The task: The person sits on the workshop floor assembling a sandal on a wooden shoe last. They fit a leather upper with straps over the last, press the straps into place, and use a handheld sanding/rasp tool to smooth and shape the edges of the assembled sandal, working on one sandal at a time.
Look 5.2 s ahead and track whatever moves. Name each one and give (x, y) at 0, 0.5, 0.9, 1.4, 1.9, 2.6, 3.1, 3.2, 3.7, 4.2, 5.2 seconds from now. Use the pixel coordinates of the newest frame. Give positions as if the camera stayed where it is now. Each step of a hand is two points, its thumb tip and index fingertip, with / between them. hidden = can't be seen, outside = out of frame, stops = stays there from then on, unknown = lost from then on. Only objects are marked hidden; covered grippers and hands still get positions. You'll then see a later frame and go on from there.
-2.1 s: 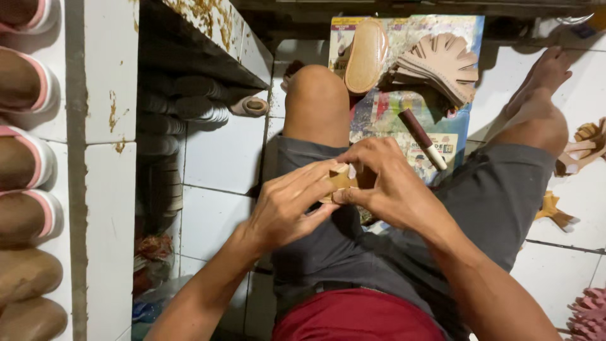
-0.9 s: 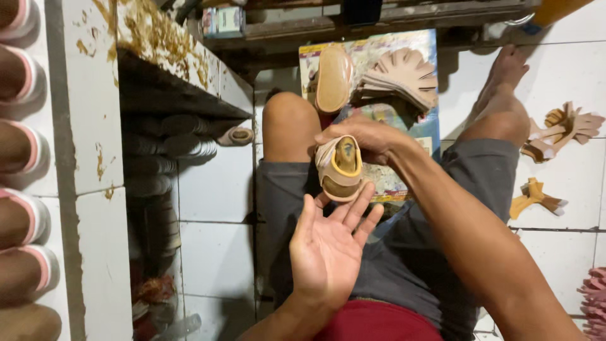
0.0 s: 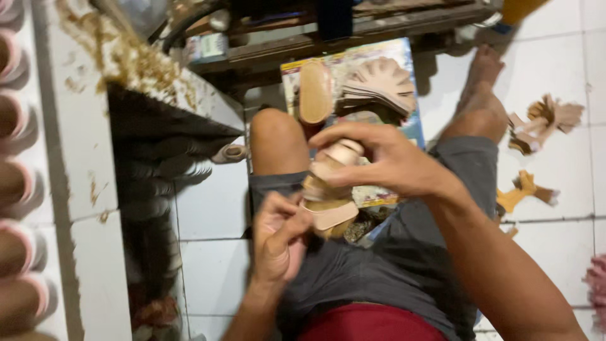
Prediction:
beige leather sandal on a wooden last: (330, 187) (280, 183) (282, 191) (286, 192) (288, 193) (324, 157) (323, 169) (321, 169) (309, 201) (310, 187) (346, 202)
left hand: (304, 214)/(297, 209) (280, 201)/(265, 198) (285, 204)/(270, 202) (286, 208)/(270, 206) (286, 212)/(280, 198) (298, 207)/(262, 154) (307, 207)/(306, 156) (306, 209)/(306, 157) (282, 192)/(313, 171) (279, 179)/(313, 161) (355, 220)/(326, 179)
right hand: (323, 181)/(307, 146) (276, 167)/(273, 157) (298, 191)/(281, 178) (293, 185)/(284, 173) (310, 211)/(292, 198) (325, 201)/(325, 160) (329, 217)/(325, 169) (328, 217)/(324, 170) (352, 189)/(353, 138) (358, 190)/(352, 174) (358, 176)/(336, 181)

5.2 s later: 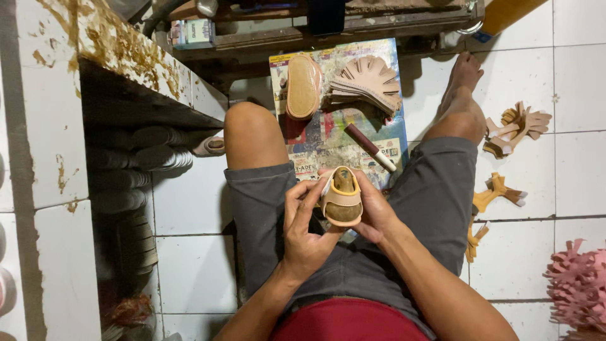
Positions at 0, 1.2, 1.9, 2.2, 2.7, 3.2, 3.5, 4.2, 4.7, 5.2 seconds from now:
beige leather sandal on a wooden last: (342, 197) (251, 142) (258, 142) (267, 144) (269, 157) (271, 167) (273, 172) (283, 180) (252, 155) (243, 163)
maroon and white tubular sanding tool: (370, 148) (370, 148) (370, 148) (370, 148) (370, 148) (370, 148) (370, 148) (370, 148) (370, 148) (357, 139)
left hand: (352, 216)/(325, 172) (258, 169)/(233, 131) (259, 152)/(255, 125) (244, 142)/(256, 118) (253, 151)/(261, 130) (255, 156)/(270, 148) (267, 170)/(274, 158) (288, 178)/(274, 163) (214, 152)/(258, 126) (227, 175)/(208, 144)
right hand: (352, 171)/(329, 177) (279, 162)/(274, 128) (281, 135)/(267, 116) (289, 141)/(279, 116) (286, 135)/(267, 127) (287, 155)/(270, 135) (293, 159)/(277, 145) (299, 182)/(289, 161) (317, 201)/(316, 169) (348, 159)/(357, 129)

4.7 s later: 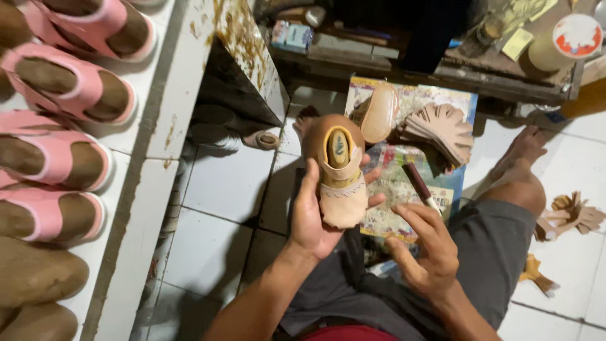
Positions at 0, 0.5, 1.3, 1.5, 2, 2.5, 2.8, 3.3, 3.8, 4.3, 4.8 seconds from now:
beige leather sandal on a wooden last: (342, 176) (332, 181) (335, 168) (333, 167) (339, 169) (342, 172) (338, 180) (340, 180) (339, 182) stops
maroon and white tubular sanding tool: (421, 189) (420, 184) (340, 198) (358, 195) (373, 194) (350, 193) (401, 187) (363, 181) (397, 166) (390, 177) (366, 175)
left hand: (309, 163)/(354, 151) (317, 188)/(303, 153) (340, 151)/(345, 138) (335, 151)/(342, 141) (340, 155)/(348, 150) (348, 158)/(352, 148) (335, 166)/(344, 144) (338, 159)/(349, 158) (355, 208)/(353, 147) (354, 202)/(361, 161) (356, 204)/(365, 163)
right hand: (388, 238)/(400, 208) (408, 201)/(425, 175) (357, 217)/(353, 193) (369, 202)/(364, 182) (374, 203)/(374, 181) (366, 209)/(366, 190) (402, 204)/(400, 184) (373, 193)/(372, 172) (402, 183)/(406, 157) (389, 187)/(386, 167) (378, 189)/(376, 170)

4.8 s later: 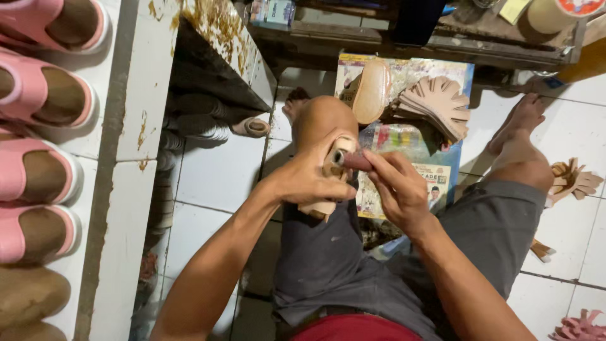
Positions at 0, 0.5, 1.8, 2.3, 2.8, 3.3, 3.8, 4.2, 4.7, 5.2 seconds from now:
beige leather sandal on a wooden last: (332, 175) (346, 140) (354, 153) (347, 165) (351, 170) (351, 155) (345, 154) (345, 154) (338, 163) (379, 186)
maroon and white tubular sanding tool: (360, 162) (362, 151) (367, 160) (390, 164) (366, 164) (375, 166) (398, 156) (389, 155) (369, 164) (404, 120)
left hand: (351, 193)/(359, 148) (361, 174)/(368, 119) (367, 185)/(376, 127) (361, 184)/(371, 135) (359, 184)/(370, 137) (362, 183)/(369, 130) (358, 174)/(366, 126) (356, 182)/(368, 124) (348, 186)/(357, 135) (374, 167)/(333, 112)
right hand: (374, 175)/(371, 155) (379, 159)/(377, 138) (388, 171)/(389, 149) (394, 174)/(394, 152) (385, 180)/(386, 157) (382, 178)/(383, 157) (395, 167)/(396, 147) (393, 163)/(393, 139) (378, 171)/(375, 152) (389, 154)/(378, 138)

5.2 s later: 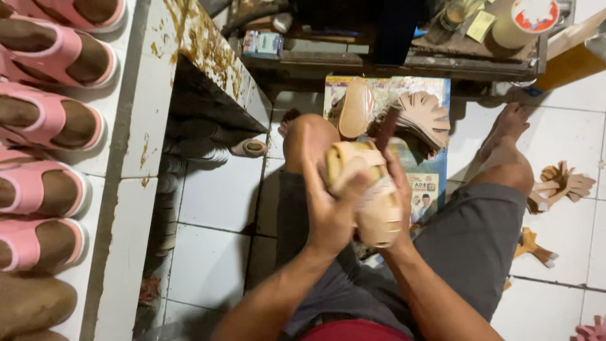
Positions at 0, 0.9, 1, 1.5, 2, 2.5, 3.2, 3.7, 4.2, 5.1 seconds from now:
beige leather sandal on a wooden last: (365, 192) (321, 171) (323, 176) (325, 178) (315, 164) (324, 163) (327, 170) (327, 176) stops
maroon and white tubular sanding tool: (386, 133) (345, 200) (362, 196) (349, 213) (354, 171) (326, 194) (339, 184) (351, 183) (362, 165) (348, 168)
left hand: (353, 173)/(316, 127) (307, 149)/(316, 151) (309, 151)/(317, 149) (308, 150)/(322, 157) (296, 140)/(288, 123) (310, 141)/(300, 124) (315, 140)/(307, 125) (320, 149)/(312, 129) (318, 154)/(314, 137) (323, 153)/(309, 131)
right hand: (374, 164)/(364, 150) (353, 203)/(349, 185) (364, 196)/(358, 184) (361, 211)/(358, 194) (361, 188)/(358, 168) (351, 197)/(346, 181) (353, 185)/(347, 167) (359, 191)/(353, 174) (365, 169)/(360, 150) (366, 176)/(363, 158)

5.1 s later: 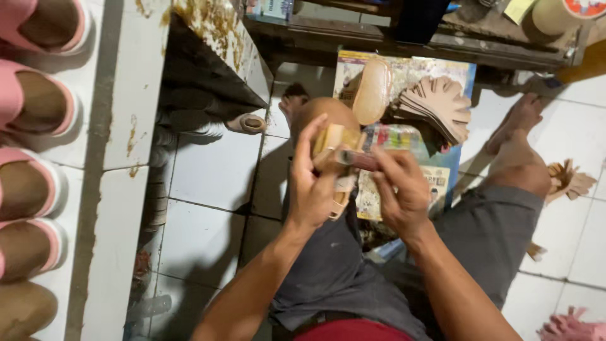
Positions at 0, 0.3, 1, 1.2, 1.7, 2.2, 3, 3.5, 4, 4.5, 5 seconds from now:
beige leather sandal on a wooden last: (336, 167) (261, 143) (236, 141) (236, 141) (236, 141) (236, 141) (236, 141) (236, 141) (236, 141) hidden hidden
maroon and white tubular sanding tool: (364, 161) (446, 145) (456, 166) (410, 158) (398, 150) (396, 154) stops
bare wooden shoe last: hidden hidden hidden hidden hidden outside outside (271, 316) (386, 191) (388, 167) (386, 164)
bare wooden shoe last: hidden hidden hidden hidden hidden outside outside outside outside (363, 165) (363, 166)
left hand: (343, 148)/(327, 119) (238, 132)/(223, 107) (242, 121)/(244, 101) (245, 116)/(236, 94) (408, 59)/(402, 28) (366, 148)/(360, 134) outside outside (134, 306)/(109, 268) (376, 147)/(372, 146) (374, 71)/(371, 55)
right hand: (385, 173)/(384, 153) (446, 158)/(444, 143) (435, 158)/(433, 169) (410, 162)/(411, 153) (398, 158)/(410, 135) (391, 159)/(401, 147) (339, 163)/(337, 141) (262, 293)/(218, 272) (395, 175)/(377, 163) (379, 172)/(402, 143) (371, 179)/(402, 146)

